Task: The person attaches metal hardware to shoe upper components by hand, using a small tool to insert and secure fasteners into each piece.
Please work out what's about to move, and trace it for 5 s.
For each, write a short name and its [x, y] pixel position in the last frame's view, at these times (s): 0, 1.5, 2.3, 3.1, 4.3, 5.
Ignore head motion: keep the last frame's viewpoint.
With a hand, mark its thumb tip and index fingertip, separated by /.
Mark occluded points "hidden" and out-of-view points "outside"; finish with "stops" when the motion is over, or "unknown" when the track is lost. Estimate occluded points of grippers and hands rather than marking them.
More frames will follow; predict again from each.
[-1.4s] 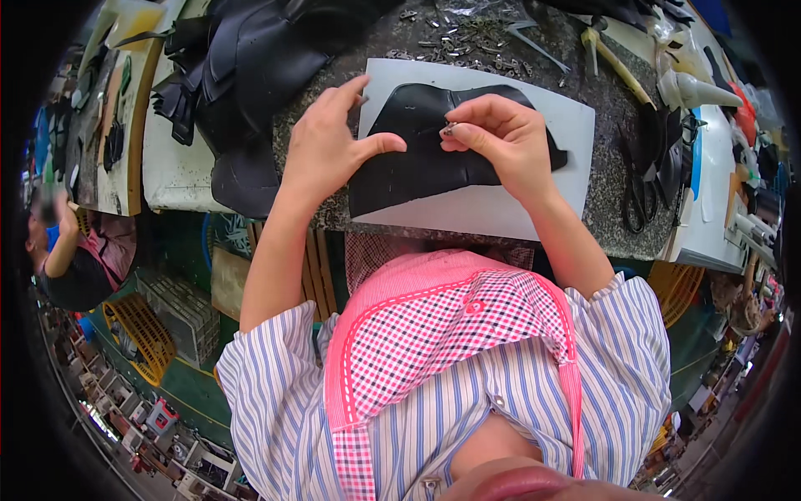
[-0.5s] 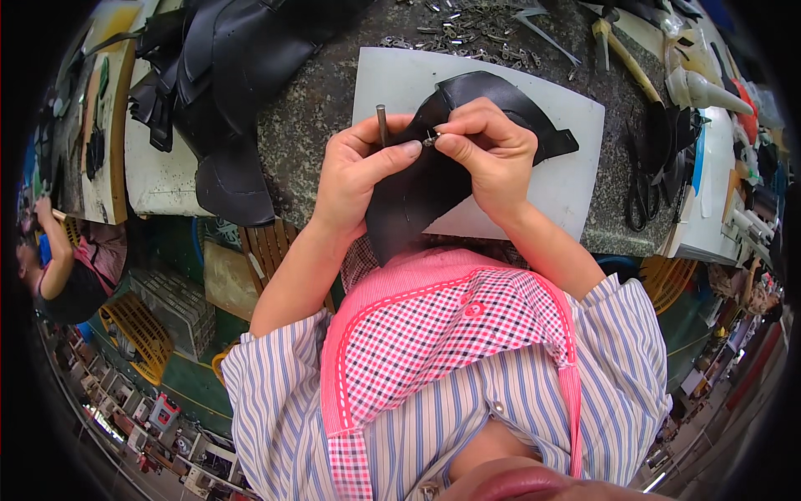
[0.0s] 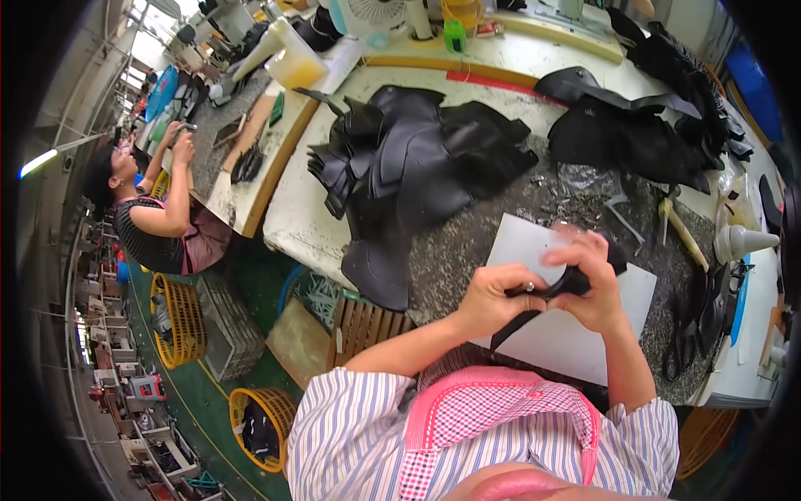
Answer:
black leather shoe upper: [557, 288] [564, 297] [555, 292] [558, 288] [563, 273] [609, 87]
small metal rod tool: [523, 288] [527, 285] [526, 329] [515, 297] [518, 252] [479, 213]
left hand: [544, 304]/[542, 288] [548, 297]/[539, 282] [534, 291]/[539, 286] [545, 284]/[543, 280] [558, 260]/[550, 256] [514, 218]/[513, 215]
right hand: [548, 301]/[560, 263] [555, 296]/[567, 283] [560, 294]/[569, 290] [568, 294]/[576, 291] [564, 265]/[583, 255] [619, 139]/[620, 88]

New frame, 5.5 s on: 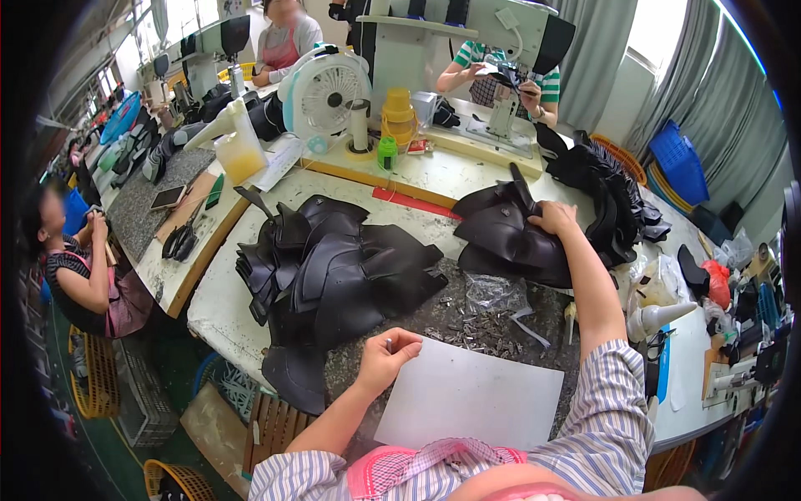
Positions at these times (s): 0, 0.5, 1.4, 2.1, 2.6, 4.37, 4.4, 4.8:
black leather shoe upper: [507, 223] [493, 244] stops
black leather shoe upper: [369, 278] [369, 278] [446, 368] [455, 419] [455, 419] [455, 419] [455, 419] [438, 430]
small metal rod tool: [390, 344] [382, 345] hidden [434, 339] [436, 371] [409, 379] [395, 370] [400, 400]
small metal fastener: hidden hidden hidden [476, 336] [469, 366] [464, 406] [464, 407] [436, 406]
left hand: [421, 346]/[421, 342] [413, 338]/[411, 331] [430, 377]/[430, 333] [469, 341]/[467, 334] [464, 371]/[464, 367] [438, 389]/[433, 374] [432, 387]/[425, 363] [429, 416]/[418, 381]
right hand: [529, 221]/[539, 208] [545, 238]/[541, 219] [461, 304]/[461, 293] [487, 339]/[488, 335] [477, 372]/[477, 362] [460, 408]/[466, 405] [468, 409]/[471, 405] [440, 410]/[440, 397]

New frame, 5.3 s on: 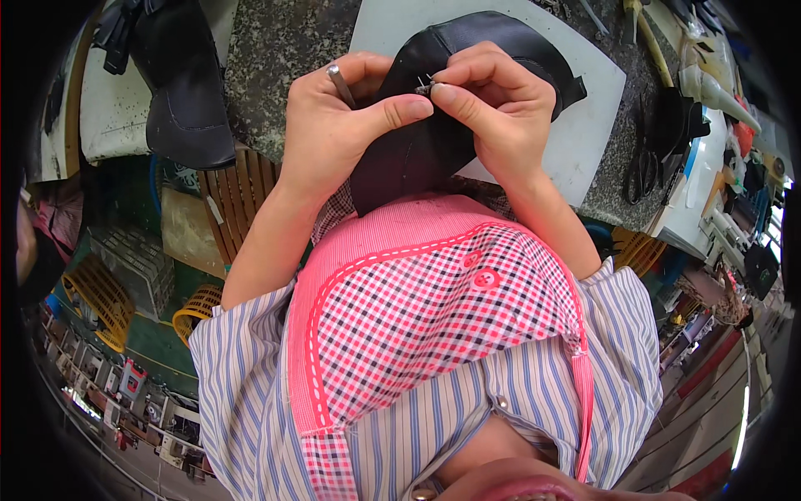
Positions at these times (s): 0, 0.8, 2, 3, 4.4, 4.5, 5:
black leather shoe upper: [438, 132] [485, 120] [468, 126] hidden hidden hidden hidden
black leather shoe upper: outside outside outside outside [465, 23] [476, 4] outside
small metal rod tool: [340, 85] [388, 133] [384, 81] hidden [475, 108] [488, 92] [479, 9]
small metal fastener: hidden hidden hidden hidden outside [609, 18] [528, 59]
left hand: [429, 105]/[416, 81] [426, 87]/[426, 79] [435, 96]/[410, 76] unknown
right hand: [437, 93]/[444, 80] [443, 96]/[461, 80] [462, 104]/[487, 85] outside outside [613, 24]/[627, 17] [547, 69]/[550, 53]

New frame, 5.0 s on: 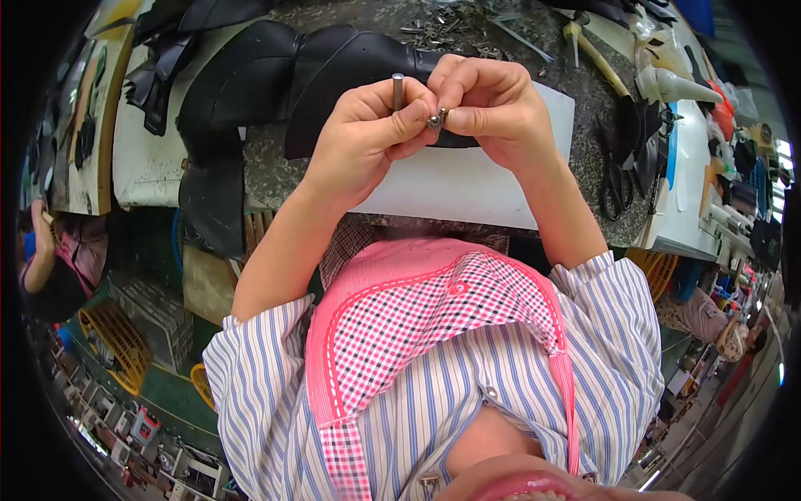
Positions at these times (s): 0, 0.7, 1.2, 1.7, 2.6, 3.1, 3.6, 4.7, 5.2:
black leather shoe upper: [388, 69] [388, 69] [394, 95] [386, 140] [395, 126] [396, 134] [399, 139] [407, 136] [412, 87]
small metal rod tool: [398, 93] [387, 119] [339, 62] [301, 124] [347, 133] [328, 125] [334, 130] [353, 114] [364, 126]
small metal fastener: [437, 119] [439, 136] [400, 112] [369, 113] [380, 117] [386, 120] [391, 129] hidden hidden
left hand: [424, 98]/[434, 110] [434, 131]/[438, 122] [364, 78]/[348, 47] [362, 127]/[353, 103] [377, 128]/[375, 115] [378, 126]/[364, 102] [387, 136]/[376, 118] [392, 120]/[384, 108] [372, 94]/[378, 79]
right hand: [449, 122]/[452, 109] [429, 152]/[439, 135] [405, 112]/[407, 98] [378, 118]/[382, 106] [397, 131]/[393, 107] [400, 124]/[409, 94] [407, 135]/[417, 124] [404, 116]/[409, 101] [405, 86]/[405, 67]

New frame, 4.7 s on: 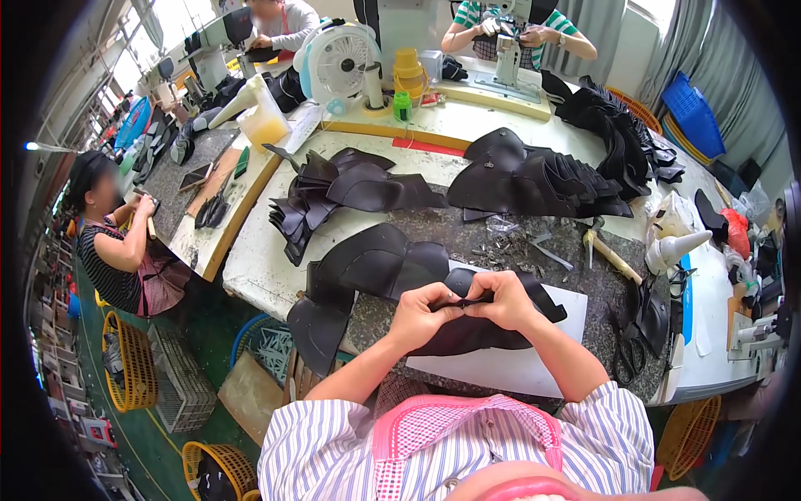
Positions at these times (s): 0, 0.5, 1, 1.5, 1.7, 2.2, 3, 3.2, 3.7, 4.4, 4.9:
black leather shoe upper: [469, 323] [476, 295] [475, 305] [480, 293] [526, 206] hidden hidden hidden hidden hidden hidden
black leather shoe upper: [463, 282] [463, 282] [463, 282] [463, 282] [463, 282] [478, 289] [484, 319] [484, 319] [484, 319] [474, 319] [468, 319]
small metal rod tool: [438, 304] [446, 313] [439, 324] [439, 311] [450, 319] [469, 334] [495, 300] [503, 295] [476, 299] [437, 304] [426, 297]
left hand: [462, 312]/[458, 304] [453, 294]/[459, 287] [455, 290]/[460, 291] [473, 296]/[467, 285] [460, 294]/[449, 255] [462, 327]/[471, 314] [495, 306]/[489, 303] [501, 302]/[499, 297] [478, 290]/[475, 286] [452, 323]/[460, 314] [446, 307]/[437, 284]
right hand: [469, 311]/[473, 302] [472, 293]/[474, 282] [482, 306]/[487, 298] [484, 303]/[495, 286] [520, 168]/[530, 162] [515, 244]/[511, 234] [526, 228]/[521, 223] [535, 214]/[530, 212] [499, 272]/[503, 264] [457, 331]/[459, 315] [469, 314]/[471, 308]

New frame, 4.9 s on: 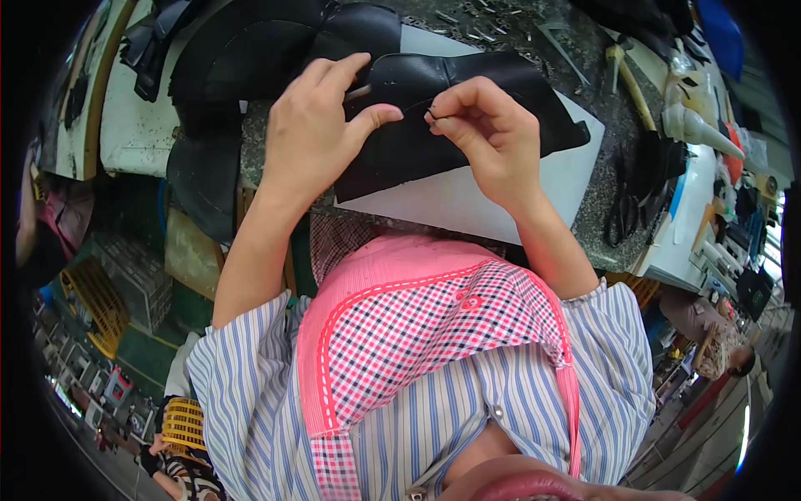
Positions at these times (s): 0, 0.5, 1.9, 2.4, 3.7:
black leather shoe upper: [432, 125] [430, 149] [435, 171] [434, 161] [432, 165]
small metal rod tool: [357, 93] [361, 101] [356, 136] [353, 139] [359, 150]
small metal fastener: [432, 116] [423, 113] [423, 153] [426, 156] [411, 161]
left hand: [395, 107]/[376, 69] [408, 124]/[405, 95] [413, 154]/[407, 135] [418, 159]/[403, 132] [400, 149]/[407, 141]
right hand: [437, 123]/[442, 112] [431, 124]/[435, 108] [439, 152]/[446, 119] [442, 155]/[453, 143] [424, 166]/[441, 160]

